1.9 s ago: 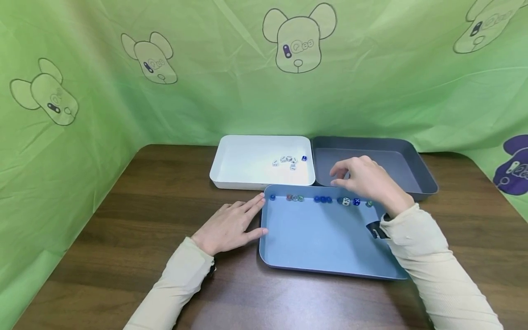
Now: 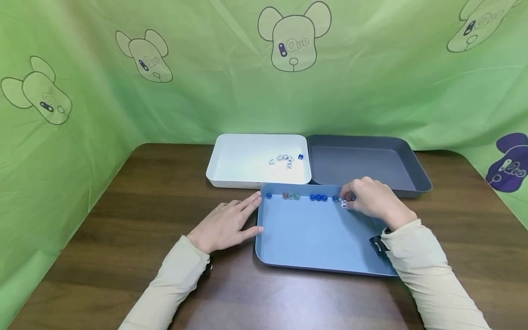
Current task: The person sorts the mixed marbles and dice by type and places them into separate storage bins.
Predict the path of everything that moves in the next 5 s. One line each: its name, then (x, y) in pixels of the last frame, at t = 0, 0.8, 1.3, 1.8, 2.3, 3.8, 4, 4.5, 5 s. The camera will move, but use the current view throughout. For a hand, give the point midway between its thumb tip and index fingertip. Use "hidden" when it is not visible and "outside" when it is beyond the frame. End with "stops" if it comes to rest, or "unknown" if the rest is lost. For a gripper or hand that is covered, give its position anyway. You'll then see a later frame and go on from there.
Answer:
white die: (344, 204) (344, 205) (341, 202) (329, 181) (313, 167) (288, 154) stops
right hand: (356, 202) (357, 205) (353, 201) (342, 182) (327, 168) (301, 155) stops

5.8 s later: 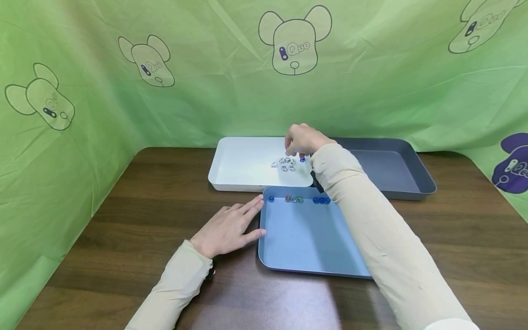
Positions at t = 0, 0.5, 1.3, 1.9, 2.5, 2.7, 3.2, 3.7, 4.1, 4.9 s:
right hand: (301, 154) (307, 153) (328, 163) (340, 173) (354, 183) (357, 184) (364, 190) (369, 199) (369, 201) (371, 209)

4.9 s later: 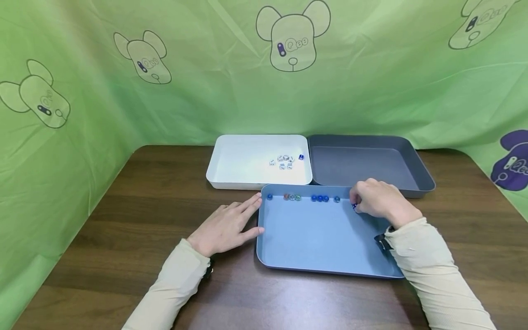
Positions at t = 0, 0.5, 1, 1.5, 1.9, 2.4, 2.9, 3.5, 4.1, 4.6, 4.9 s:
blue die: (355, 206) (351, 205) (348, 192) (342, 185) (339, 183) (328, 174) (316, 168) (306, 158) (293, 148) (282, 145) (284, 149)
right hand: (369, 207) (365, 205) (363, 193) (358, 186) (358, 181) (347, 173) (332, 167) (321, 159) (308, 150) (296, 149) (298, 151)

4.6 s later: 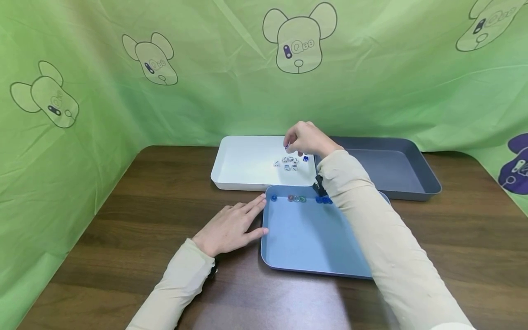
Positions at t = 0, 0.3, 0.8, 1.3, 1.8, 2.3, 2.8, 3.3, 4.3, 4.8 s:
blue die: (287, 147) (288, 150) (291, 159) (293, 168) stops
right hand: (301, 150) (302, 152) (304, 151) (304, 149) (305, 149) (320, 148) (346, 153) (375, 169) (403, 211) (402, 211)

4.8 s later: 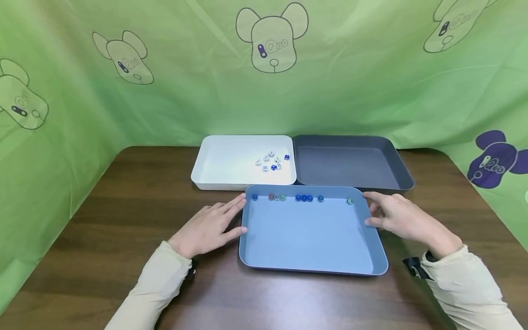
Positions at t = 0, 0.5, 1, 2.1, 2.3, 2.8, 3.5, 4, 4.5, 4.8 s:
left hand: (260, 214) (266, 204) (285, 186) (276, 195) (276, 198) (277, 202) (281, 200) (296, 190) (305, 177) (317, 174)
right hand: (377, 207) (376, 208) (380, 219) (383, 220) (382, 220) (377, 210) stops

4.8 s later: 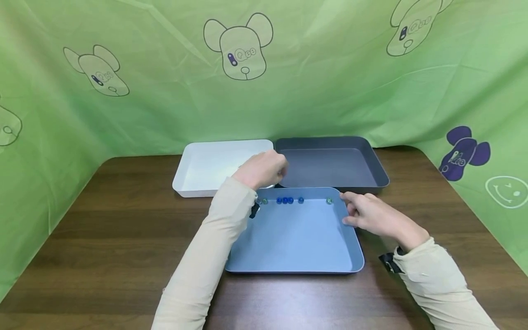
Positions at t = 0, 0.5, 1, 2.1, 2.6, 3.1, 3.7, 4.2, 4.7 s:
left hand: (294, 176) (302, 161) (305, 153) (301, 146) (303, 148) (295, 159) (283, 175) (275, 186) (270, 193)

